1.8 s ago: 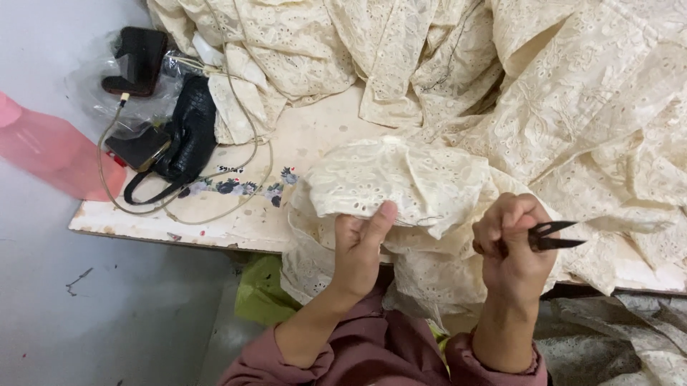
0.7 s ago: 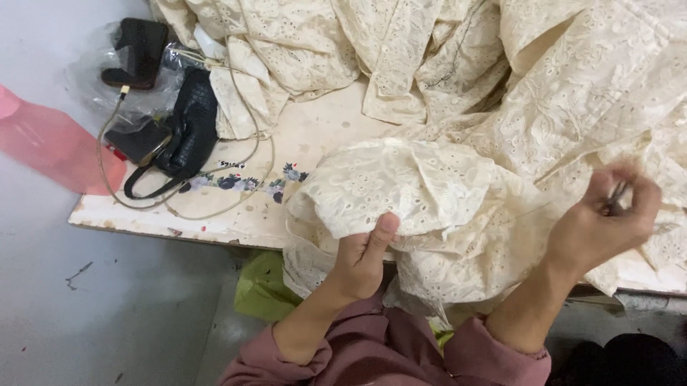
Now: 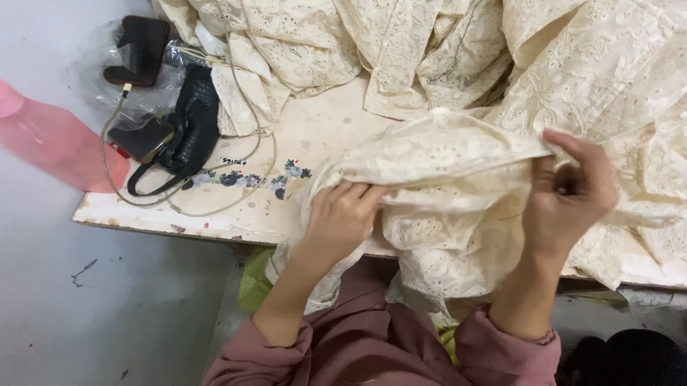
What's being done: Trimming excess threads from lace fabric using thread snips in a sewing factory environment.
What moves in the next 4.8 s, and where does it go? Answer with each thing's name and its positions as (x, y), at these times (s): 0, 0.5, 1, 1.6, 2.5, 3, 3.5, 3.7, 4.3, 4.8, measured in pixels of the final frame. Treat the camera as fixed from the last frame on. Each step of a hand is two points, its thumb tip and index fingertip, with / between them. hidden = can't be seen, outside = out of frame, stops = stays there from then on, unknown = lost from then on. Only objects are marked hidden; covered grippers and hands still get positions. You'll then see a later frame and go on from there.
cream eyelet lace garment: (435, 198) (440, 199) (436, 201) (435, 214) (427, 219) (431, 222) (428, 221) (430, 219) (425, 215) (418, 214)
black thread snips: (569, 180) (545, 207) (620, 256) (590, 245) (503, 230) (520, 229) (503, 257) (509, 252) (520, 255) (477, 229)
left hand: (368, 201)/(386, 187) (383, 192)/(379, 182) (381, 215)/(386, 180) (390, 215)/(383, 210) (373, 245)/(394, 219) (442, 245)/(436, 241) (423, 258)/(432, 257) (432, 264)/(435, 265) (420, 250)/(429, 258) (425, 263)/(427, 263)
right hand: (542, 151)/(555, 142) (512, 185)/(503, 201) (589, 223)/(558, 219) (559, 219)/(542, 221) (465, 231)/(467, 195) (446, 223)/(457, 209) (462, 258)/(502, 208) (461, 281)/(500, 194) (466, 232)/(465, 229) (475, 240)/(484, 226)

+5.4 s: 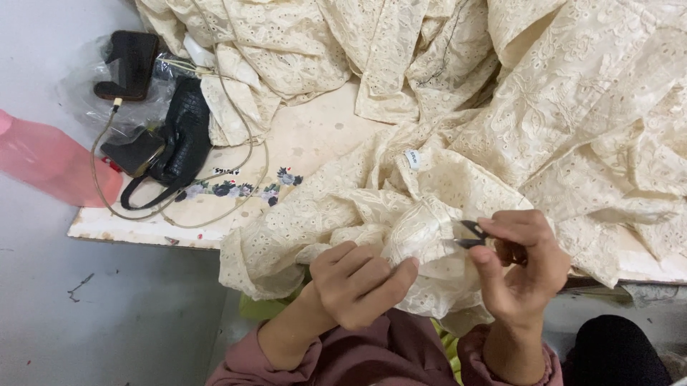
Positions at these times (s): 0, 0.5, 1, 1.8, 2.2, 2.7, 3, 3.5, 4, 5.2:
cream eyelet lace garment: (397, 220) (400, 220) (412, 225) (424, 227) (417, 210) (424, 215) (427, 217) (399, 234) (419, 243) (402, 238)
black thread snips: (472, 235) (516, 260) (574, 244) (617, 235) (447, 260) (591, 285) (586, 255) (491, 242) (572, 232) (512, 253)
left hand: (411, 259)/(409, 266) (408, 265)/(410, 267) (372, 246)/(372, 253) (332, 206)/(334, 234) (407, 233)/(409, 232) (298, 197)/(317, 188) (316, 205)/(326, 199) (362, 221)/(370, 238) (379, 254)/(353, 260) (338, 218)/(343, 236)
right hand: (477, 245)/(486, 233) (482, 260)/(494, 237) (519, 219)/(520, 220) (573, 200)/(579, 218) (400, 254)/(406, 224) (570, 232)/(566, 247) (553, 206)/(567, 228) (447, 222)/(446, 189) (534, 207)/(526, 213) (494, 212)/(481, 221)

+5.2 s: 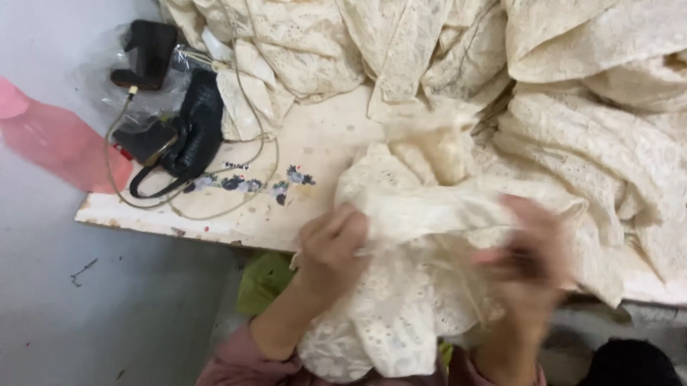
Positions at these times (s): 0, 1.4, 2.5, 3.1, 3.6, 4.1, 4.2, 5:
cream eyelet lace garment: (413, 241) (427, 261) (430, 259) (429, 261) (431, 262) (431, 266) (429, 272) (442, 269)
black thread snips: (523, 263) (481, 286) (456, 244) (472, 254) (573, 304) (631, 329) (675, 290) (657, 241)
left hand: (349, 218)/(354, 237) (430, 257)/(442, 240) (433, 255)/(439, 246) (431, 258)/(439, 246) (373, 240)/(369, 257) (334, 213)/(339, 215) (351, 231)/(353, 240) (397, 239)/(406, 224)
right hand: (506, 221)/(493, 229) (433, 254)/(447, 236) (453, 247)/(466, 237) (462, 264)/(514, 246) (566, 278)/(568, 278) (599, 290)/(626, 277) (629, 249)/(642, 251) (631, 213)/(651, 209)

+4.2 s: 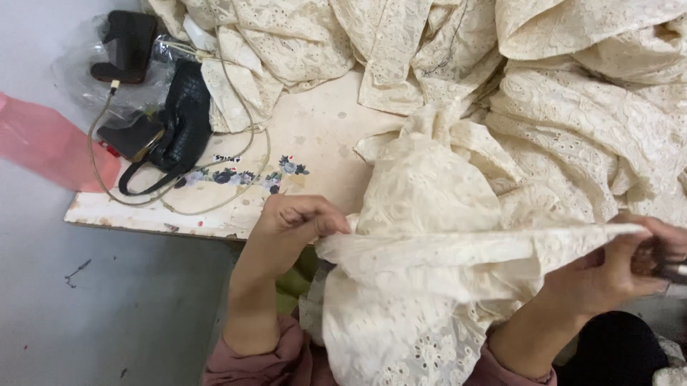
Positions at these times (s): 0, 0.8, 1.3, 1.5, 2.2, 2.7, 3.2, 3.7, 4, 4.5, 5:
cream eyelet lace garment: (424, 257) (437, 254) (432, 243) (430, 251) (420, 249) (416, 250) (417, 238) (414, 237) (410, 230) stops
black thread snips: (668, 265) (650, 217) (643, 253) (659, 229) (513, 251) (492, 244) (494, 251) (448, 242) (444, 244) (441, 247) (472, 272)
left hand: (344, 219)/(346, 228) (391, 226)/(400, 211) (367, 214)/(353, 181) (319, 209)/(327, 213) (371, 227)/(390, 232) (404, 241)/(400, 246) (419, 247)/(392, 253) (413, 242)/(378, 251) (414, 245)/(381, 253) (418, 247)/(383, 255) (418, 250)/(395, 253)
right hand: (623, 226)/(635, 228) (625, 191)/(644, 185) (573, 234)/(570, 219) (617, 204)/(605, 220) (484, 236)/(478, 225) (447, 231)/(444, 233) (463, 232)/(455, 242) (442, 251)/(458, 235) (439, 247)/(458, 242) (444, 248)/(455, 249) (452, 283)/(465, 255)

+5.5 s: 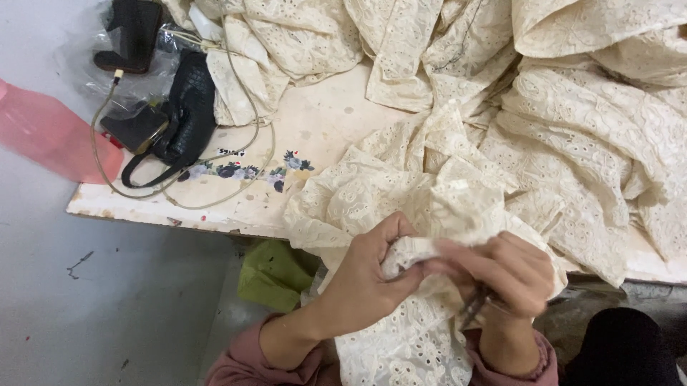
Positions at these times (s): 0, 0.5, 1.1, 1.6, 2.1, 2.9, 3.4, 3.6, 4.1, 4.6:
black thread snips: (473, 305) (530, 275) (547, 291) (461, 264) (539, 258) (464, 253) (462, 256) (480, 267) (466, 263) (465, 254)
left hand: (430, 265)/(419, 257) (425, 264)/(412, 258) (372, 246)/(375, 259) (410, 238)/(418, 251) (415, 238)/(381, 252) (420, 239)/(389, 259) (425, 244)/(392, 264) (425, 244)/(399, 261) (424, 249)/(435, 245) (426, 247)/(440, 243)
right hand: (455, 272)/(467, 260) (481, 276)/(497, 244) (532, 246)/(526, 256) (445, 255)/(441, 234) (498, 238)/(521, 208) (455, 257)/(484, 252) (465, 258)/(481, 262) (468, 271)/(498, 264) (461, 271)/(485, 252) (457, 262)/(485, 258)

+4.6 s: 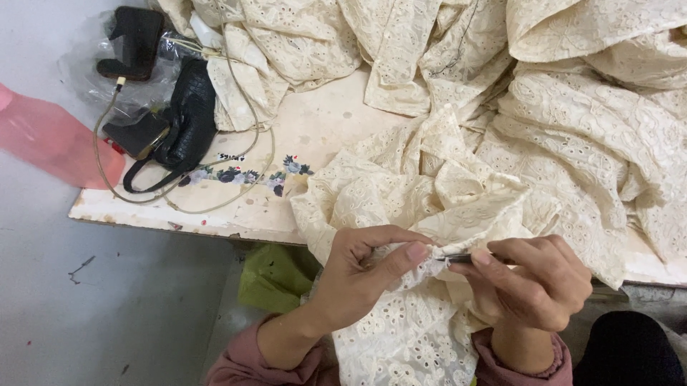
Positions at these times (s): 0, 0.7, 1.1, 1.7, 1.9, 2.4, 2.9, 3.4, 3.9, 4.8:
cream eyelet lace garment: (419, 236) (419, 232) (424, 235) (419, 235) (421, 237) (420, 244) (435, 246) (442, 246) (427, 239) (430, 242)
black thread snips: (462, 257) (465, 259) (510, 232) (584, 222) (573, 209) (569, 218) (593, 209) (672, 248) (618, 198) (600, 228)
left hand: (423, 250)/(436, 246) (425, 245)/(435, 243) (400, 204)/(398, 205) (352, 193)/(357, 196) (356, 191)/(361, 208) (373, 190)/(372, 170) (384, 198)/(388, 212) (302, 157)/(320, 156) (330, 194)/(326, 219) (342, 190)/(352, 209)
right hand: (455, 265)/(481, 261) (463, 260)/(487, 253) (478, 202)/(478, 204) (550, 198)/(547, 197) (566, 193)/(555, 171) (521, 209)/(516, 213) (549, 199)/(548, 206) (671, 214)/(640, 233) (597, 167)/(600, 165) (556, 207)/(567, 214)

